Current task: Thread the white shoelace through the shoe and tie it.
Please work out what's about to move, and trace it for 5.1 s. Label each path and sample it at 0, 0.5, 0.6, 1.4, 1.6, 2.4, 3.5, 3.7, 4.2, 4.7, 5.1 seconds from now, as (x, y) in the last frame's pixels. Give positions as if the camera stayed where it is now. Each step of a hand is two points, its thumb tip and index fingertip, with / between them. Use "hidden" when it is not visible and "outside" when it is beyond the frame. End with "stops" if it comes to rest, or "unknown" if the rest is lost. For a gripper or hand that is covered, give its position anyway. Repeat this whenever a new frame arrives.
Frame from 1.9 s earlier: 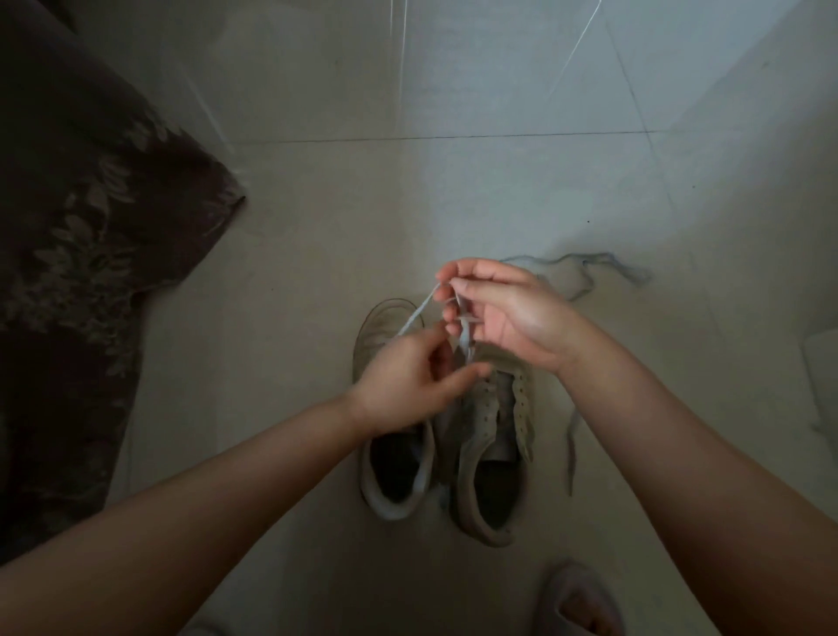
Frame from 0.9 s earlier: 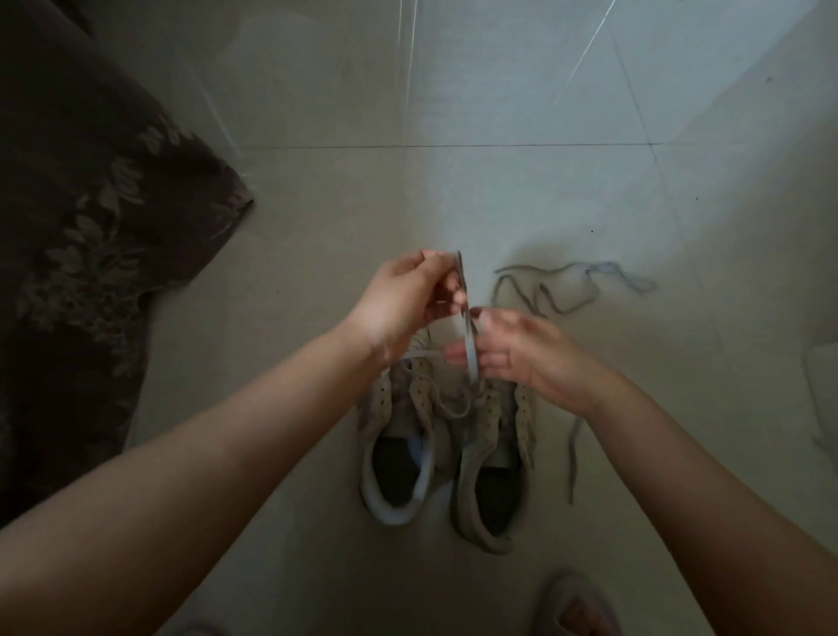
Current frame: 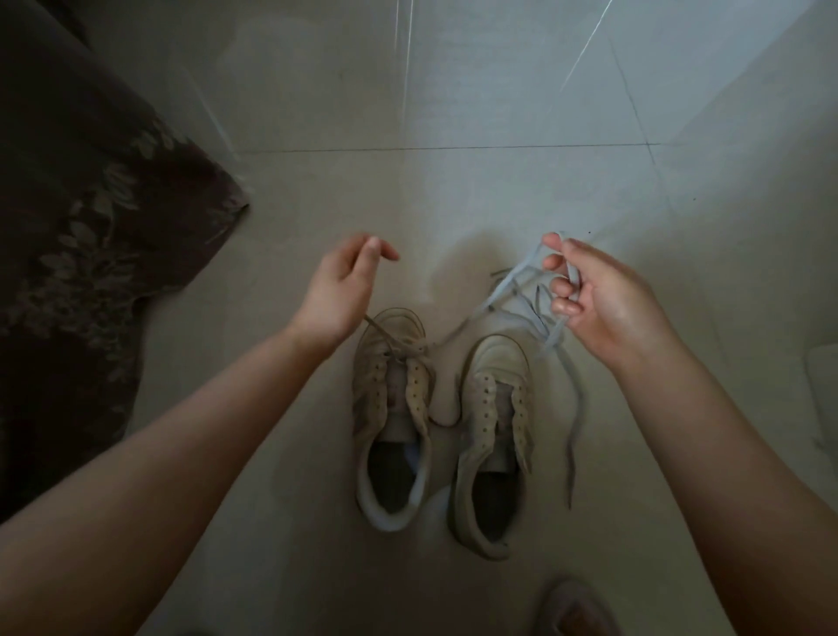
worn off-white sneaker: (392, 417) (392, 417) (392, 417) (392, 417) (392, 417) (389, 422) (414, 422) (412, 420) (411, 427) (414, 425) (413, 417)
flat white shoelace: (495, 296) (494, 332) (478, 335) (446, 307) (432, 314) (424, 290) (440, 293) (440, 308) (443, 306) (446, 309) (439, 324)
left hand: (372, 237)/(393, 257) (445, 345)/(431, 335) (481, 374)/(467, 357) (398, 353)/(401, 336) (375, 285)/(374, 295) (409, 372)/(409, 357) (416, 369)/(417, 376) (368, 346)/(371, 349) (434, 385)/(423, 375) (434, 361)/(428, 353) (354, 351)/(351, 341)
right hand: (558, 244)/(544, 240) (499, 258)/(481, 254) (490, 264)/(472, 254) (456, 331)/(448, 337) (438, 356)/(435, 345) (429, 350)/(436, 343) (427, 368)/(449, 368) (435, 366)/(452, 366) (440, 370)/(451, 364) (434, 368)/(450, 363) (434, 366)/(447, 364)

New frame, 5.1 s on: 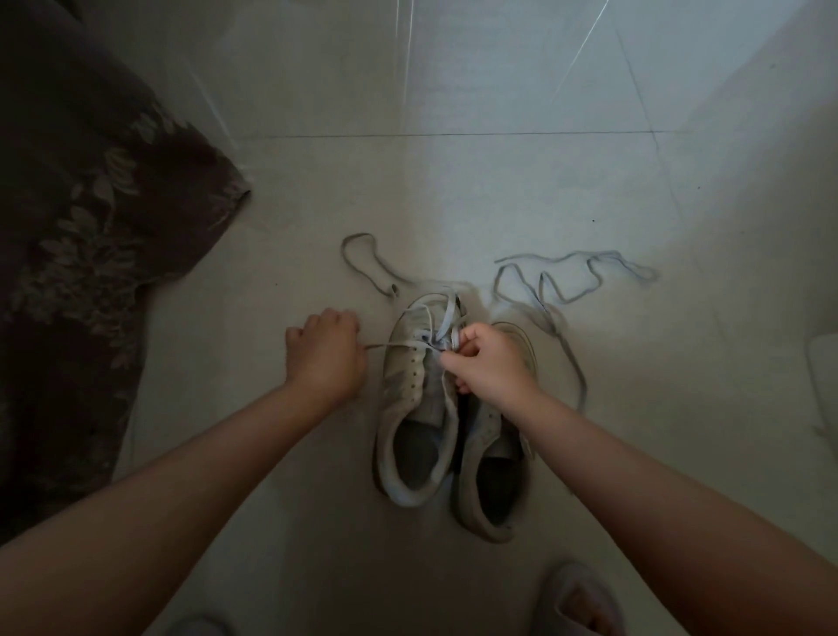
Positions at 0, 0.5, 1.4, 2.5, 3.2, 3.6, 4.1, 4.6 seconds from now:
flat white shoelace: (443, 311) (438, 291) (424, 312) (420, 318) (431, 265) (425, 312) (416, 315) (400, 319)
left hand: (358, 338)/(354, 328) (445, 351)/(438, 337) (388, 351)/(397, 331) (379, 320)/(379, 328) (464, 350)/(449, 359) (406, 327)/(398, 332) (425, 320)/(425, 303) (401, 341)/(399, 340)
right hand: (438, 353)/(451, 350) (462, 324)/(475, 317) (442, 367)/(467, 350) (444, 356)/(470, 352) (493, 257)/(493, 260) (447, 315)/(458, 319) (427, 317)/(420, 315) (424, 323)/(432, 326)

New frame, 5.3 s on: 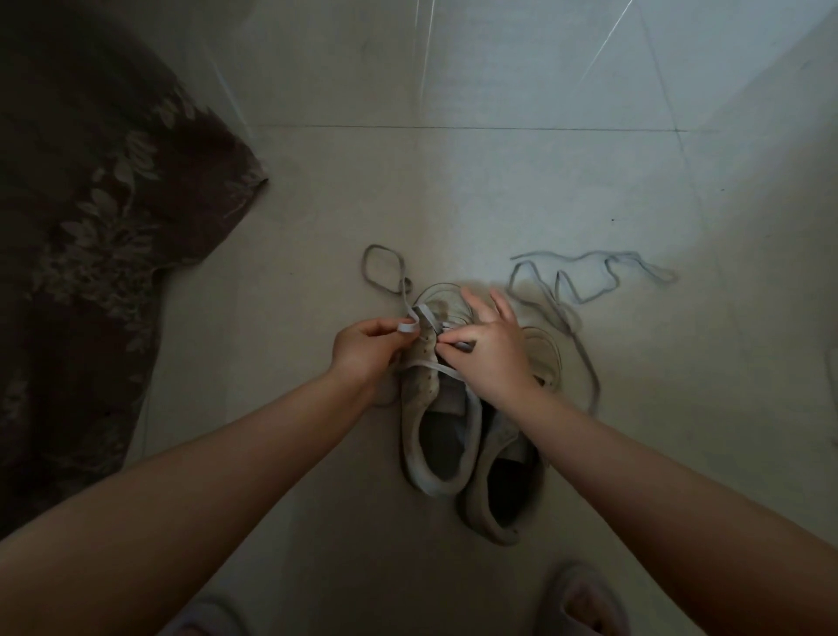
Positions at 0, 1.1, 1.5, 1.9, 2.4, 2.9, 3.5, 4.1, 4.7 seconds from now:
flat white shoelace: (412, 315) (417, 319) (419, 322) (448, 340) (462, 324) (449, 332) (482, 319) (450, 355) (468, 356)
left hand: (416, 332)/(413, 322) (420, 333)/(421, 329) (435, 337)/(421, 330) (429, 334)/(421, 332) (426, 336)/(417, 332) (421, 335)/(411, 333) stops
right hand: (435, 343)/(433, 335) (430, 344)/(426, 336) (440, 341)/(437, 342) (510, 306)/(511, 311) (532, 298)/(536, 311) (462, 333)/(485, 334) (575, 245)/(590, 274) (449, 378)/(470, 387) (490, 306)/(516, 320)

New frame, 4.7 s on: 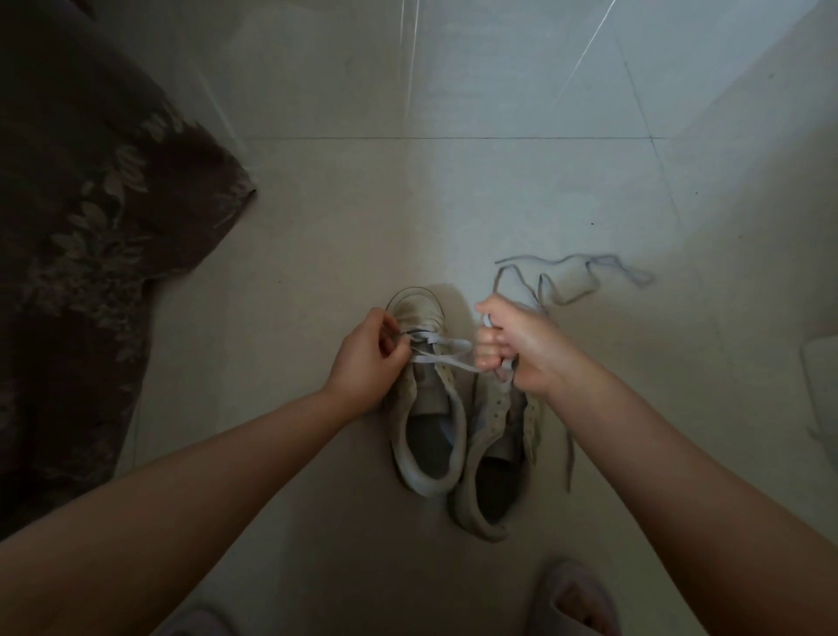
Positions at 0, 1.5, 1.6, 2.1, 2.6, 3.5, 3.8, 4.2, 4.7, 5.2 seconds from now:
flat white shoelace: (452, 357) (454, 308) (458, 308) (441, 279) (436, 329) (444, 260) (433, 279) (441, 285) (448, 283) (445, 306)
left hand: (405, 335)/(397, 331) (454, 266)/(440, 284) (471, 287)/(451, 298) (416, 231)/(438, 228) (382, 238)/(385, 239) (508, 355)/(492, 352) (462, 313)/(451, 332) (460, 291)/(474, 306) (472, 295)/(475, 301) (431, 352)/(428, 350)
right hand: (472, 308)/(497, 320) (484, 267)/(481, 271) (477, 267)/(481, 259) (442, 336)/(436, 322) (440, 312)/(472, 331) (518, 211)/(499, 228) (477, 276)/(466, 299) (445, 318)/(444, 313) (457, 314)/(449, 311) (463, 340)/(463, 332)

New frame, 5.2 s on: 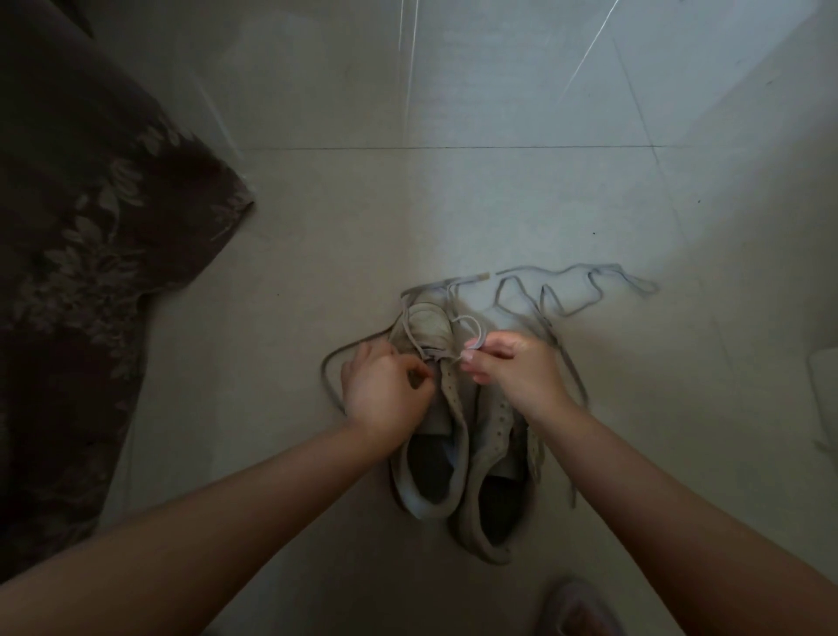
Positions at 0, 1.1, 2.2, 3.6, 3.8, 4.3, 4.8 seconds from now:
worn off-white sneaker: (431, 412) (435, 414) (432, 402) stops
flat white shoelace: (446, 320) (453, 322) (420, 355) (444, 327) (439, 328) (393, 347) (436, 352)
left hand: (432, 368)/(429, 365) (446, 368)/(440, 359) (372, 344)/(363, 354) (439, 354)/(433, 318) (436, 355)/(429, 346) (299, 315)/(322, 326) (443, 359)/(435, 344)
right hand: (464, 355)/(465, 348) (453, 369)/(454, 366) (449, 377)/(464, 373) (458, 326)/(464, 323) (439, 348)/(464, 333) (457, 364)/(468, 347) (459, 328)/(467, 349)

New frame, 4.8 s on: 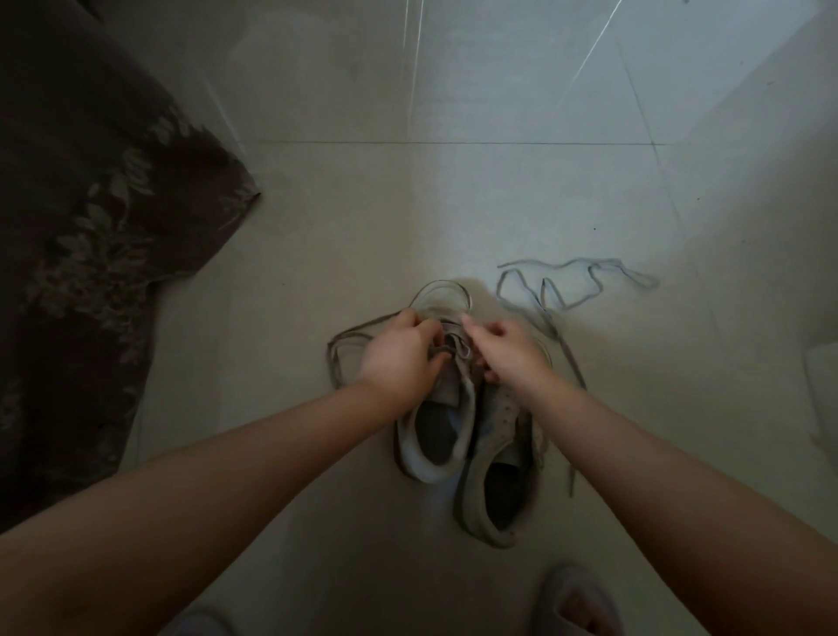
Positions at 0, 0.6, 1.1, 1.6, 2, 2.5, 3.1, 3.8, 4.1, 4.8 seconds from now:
worn off-white sneaker: (437, 384) (438, 384) (430, 392) (429, 386) (429, 386) (424, 387) (425, 389) (422, 391) (422, 391) (416, 389)
flat white shoelace: (439, 341) (422, 300) (441, 300) (425, 295) (401, 296) (421, 267) (418, 284) (418, 293) (423, 288) (448, 324)
left hand: (446, 347)/(438, 333) (432, 339)/(427, 332) (440, 372)/(426, 378) (394, 385)/(372, 426) (349, 330)/(328, 325) (396, 283)/(386, 273) (411, 331)/(403, 323) (420, 341)/(409, 338) (414, 341)/(404, 341) (415, 348)/(405, 334)
right hand: (461, 318)/(469, 339) (431, 330)/(470, 310) (452, 305)/(464, 297) (484, 319)/(481, 299) (461, 313)/(462, 292) (442, 339)/(444, 341) (431, 351)/(429, 342) (420, 351)/(418, 344) (418, 353)/(416, 344) (510, 296)/(514, 294)

